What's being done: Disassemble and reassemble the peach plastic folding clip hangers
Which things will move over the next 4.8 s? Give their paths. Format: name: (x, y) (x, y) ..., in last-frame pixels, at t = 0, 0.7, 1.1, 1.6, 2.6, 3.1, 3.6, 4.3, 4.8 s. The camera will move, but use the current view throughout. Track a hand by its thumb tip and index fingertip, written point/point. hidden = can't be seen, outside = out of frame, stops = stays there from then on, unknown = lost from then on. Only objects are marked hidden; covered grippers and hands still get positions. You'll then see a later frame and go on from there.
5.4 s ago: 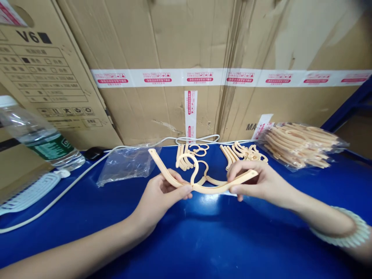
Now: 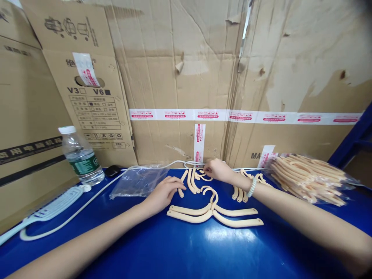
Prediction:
peach hanger arm: (182, 181) (208, 196) (199, 202) (188, 219) (193, 220) (189, 207) (184, 206) (184, 206) (188, 210)
peach hanger hook: (206, 176) (230, 214) (222, 199) (229, 204) (227, 209) (226, 213) (216, 206) (195, 203) (201, 214)
peach hanger arm: (235, 190) (235, 190) (235, 190) (235, 190) (235, 190) (235, 190) (233, 181) (215, 202) (231, 201)
left hand: (176, 187)/(186, 191) (207, 217)/(209, 219) (209, 222)/(201, 209) (207, 226)/(202, 225) (213, 232)/(208, 230) (215, 229)/(209, 226) (212, 223)/(207, 217) (212, 224)/(207, 218) (214, 230)/(209, 224)
right hand: (200, 170)/(204, 171) (233, 207)/(224, 206) (221, 219)/(233, 215) (220, 218)/(218, 219) (218, 224)/(223, 230) (232, 199)/(224, 201) (234, 194)/(230, 197) (227, 204)/(226, 198) (221, 222)/(221, 212)

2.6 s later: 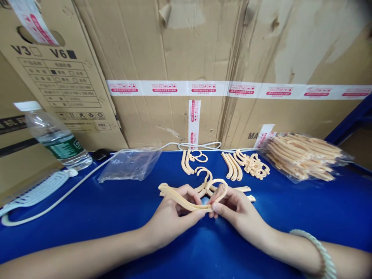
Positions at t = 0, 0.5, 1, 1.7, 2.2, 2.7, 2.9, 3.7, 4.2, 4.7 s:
peach hanger arm: (183, 202) (178, 190) (173, 188) (172, 188) (177, 191) (181, 195) (180, 196) (178, 187) (182, 200) (189, 207)
peach hanger hook: (220, 190) (219, 193) (209, 187) (186, 184) (193, 195) (194, 201) (198, 197) (208, 177) (198, 188) (204, 177)
peach hanger arm: (229, 166) (229, 166) (228, 161) (208, 183) (226, 182) (223, 196) (223, 196) (225, 198) (226, 207) (228, 204)
left hand: (205, 211)/(200, 209) (207, 208)/(201, 205) (204, 203)/(199, 197) (204, 204)/(199, 198) (206, 209)/(201, 203) (207, 216)/(202, 209) (206, 214)/(198, 209) (181, 191)/(180, 187) (180, 204)/(181, 199) (177, 206)/(177, 207)
right hand: (210, 204)/(215, 209) (226, 179)/(218, 181) (228, 174)/(224, 177) (221, 184)/(219, 178) (213, 202)/(213, 192) (209, 213)/(208, 208) (207, 219)/(209, 209) (236, 202)/(231, 204) (238, 207)/(238, 208) (241, 202)/(242, 207)

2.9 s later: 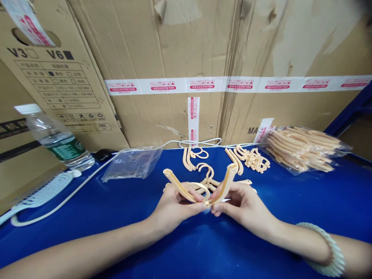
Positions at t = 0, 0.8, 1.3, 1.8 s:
peach hanger arm: (183, 191) (182, 183) (185, 194) (192, 201)
peach hanger hook: (201, 191) (210, 171) (200, 183) (206, 172)
peach hanger arm: (225, 188) (228, 191) (229, 199) (230, 197)
left hand: (209, 206)/(201, 203) (184, 186)/(182, 182) (184, 199)/(185, 194) (181, 201)/(181, 201)
right hand: (210, 211)/(212, 202) (238, 195)/(233, 196) (240, 199)/(240, 200) (242, 195)/(244, 200)

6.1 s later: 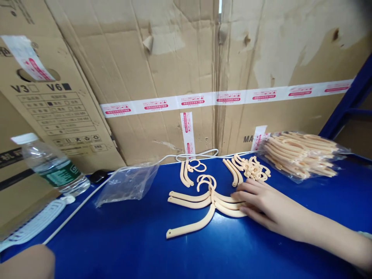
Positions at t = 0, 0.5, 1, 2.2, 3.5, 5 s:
peach hanger arm: (192, 227) (192, 227) (201, 224) (200, 212) stops
peach hanger arm: (232, 212) (232, 212) (235, 212) (256, 212) stops
peach hanger arm: (182, 175) (182, 175) (182, 175) (182, 174) (197, 206) (186, 224)
peach hanger hook: (200, 167) (200, 167) (200, 167) (193, 168) (224, 203) (220, 210)
right hand: (240, 204)/(237, 207) (240, 210)/(234, 202) (242, 216)/(235, 201) (190, 167)/(194, 165) (224, 216)/(233, 199) (219, 219)/(221, 224)

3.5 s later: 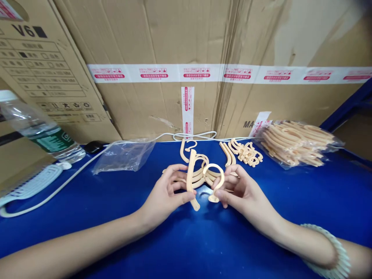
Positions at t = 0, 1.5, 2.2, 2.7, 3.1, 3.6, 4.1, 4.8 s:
peach hanger arm: (190, 180) (178, 193) (178, 195) (180, 192) (179, 192) (179, 195) (180, 192) (177, 180)
peach hanger hook: (216, 179) (211, 185) (214, 185) (215, 186) (215, 185) (215, 186) (213, 188) (199, 176)
left hand: (198, 195)/(188, 174) (198, 202)/(191, 205) (199, 202)/(193, 204) (201, 204)/(193, 203) (200, 202)/(192, 201) (201, 204)/(192, 205) (202, 205)/(191, 204) (203, 199)/(190, 190)
right hand: (214, 190)/(225, 177) (209, 192)/(210, 197) (209, 193)/(211, 194) (211, 194)/(211, 197) (211, 193)/(213, 194) (210, 193)/(214, 196) (206, 193)/(211, 196) (218, 173)/(214, 172)

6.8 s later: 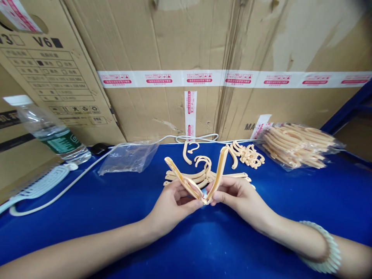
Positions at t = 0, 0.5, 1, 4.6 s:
peach hanger arm: (183, 181) (178, 184) (184, 180) (191, 190)
peach hanger hook: (196, 188) (192, 178) (217, 164) (211, 169)
peach hanger arm: (219, 177) (227, 177) (237, 182) (234, 190)
left hand: (209, 203)/(199, 195) (206, 198)/(193, 193) (182, 181)/(176, 178) (177, 190)/(182, 189)
right hand: (209, 196)/(210, 197) (209, 197)/(213, 192) (245, 185)/(244, 185) unknown

